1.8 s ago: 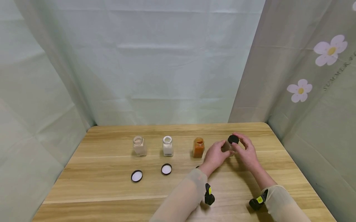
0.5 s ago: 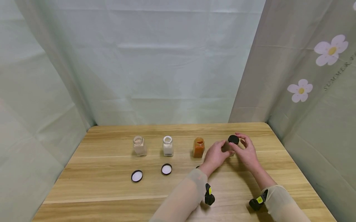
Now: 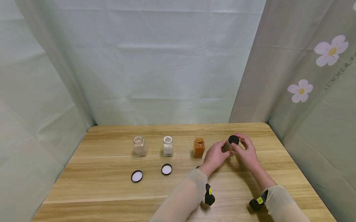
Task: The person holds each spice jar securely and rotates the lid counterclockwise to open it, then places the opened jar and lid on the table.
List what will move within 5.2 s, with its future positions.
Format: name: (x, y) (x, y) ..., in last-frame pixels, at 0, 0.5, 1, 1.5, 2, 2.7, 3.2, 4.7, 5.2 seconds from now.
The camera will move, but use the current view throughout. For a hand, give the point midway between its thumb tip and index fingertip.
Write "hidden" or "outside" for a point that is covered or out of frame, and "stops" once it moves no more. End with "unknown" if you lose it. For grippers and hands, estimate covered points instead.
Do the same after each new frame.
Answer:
black jar lid with white liner: (234, 139) (234, 140) (234, 140) (234, 140) (234, 139) (234, 139) (236, 138) (248, 141) (249, 145)
right hand: (227, 139) (227, 139) (227, 140) (228, 140) (227, 139) (228, 139) (229, 137) (241, 140) (243, 145)

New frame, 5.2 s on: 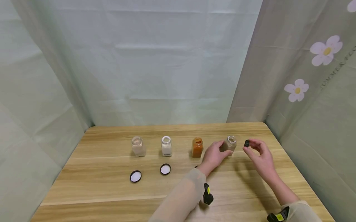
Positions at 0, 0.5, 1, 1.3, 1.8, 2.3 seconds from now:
black jar lid with white liner: (247, 144) (243, 154) (238, 162) (235, 166) (233, 168) (232, 169)
right hand: (241, 144) (236, 153) (230, 162) (227, 167) (225, 169) (224, 170)

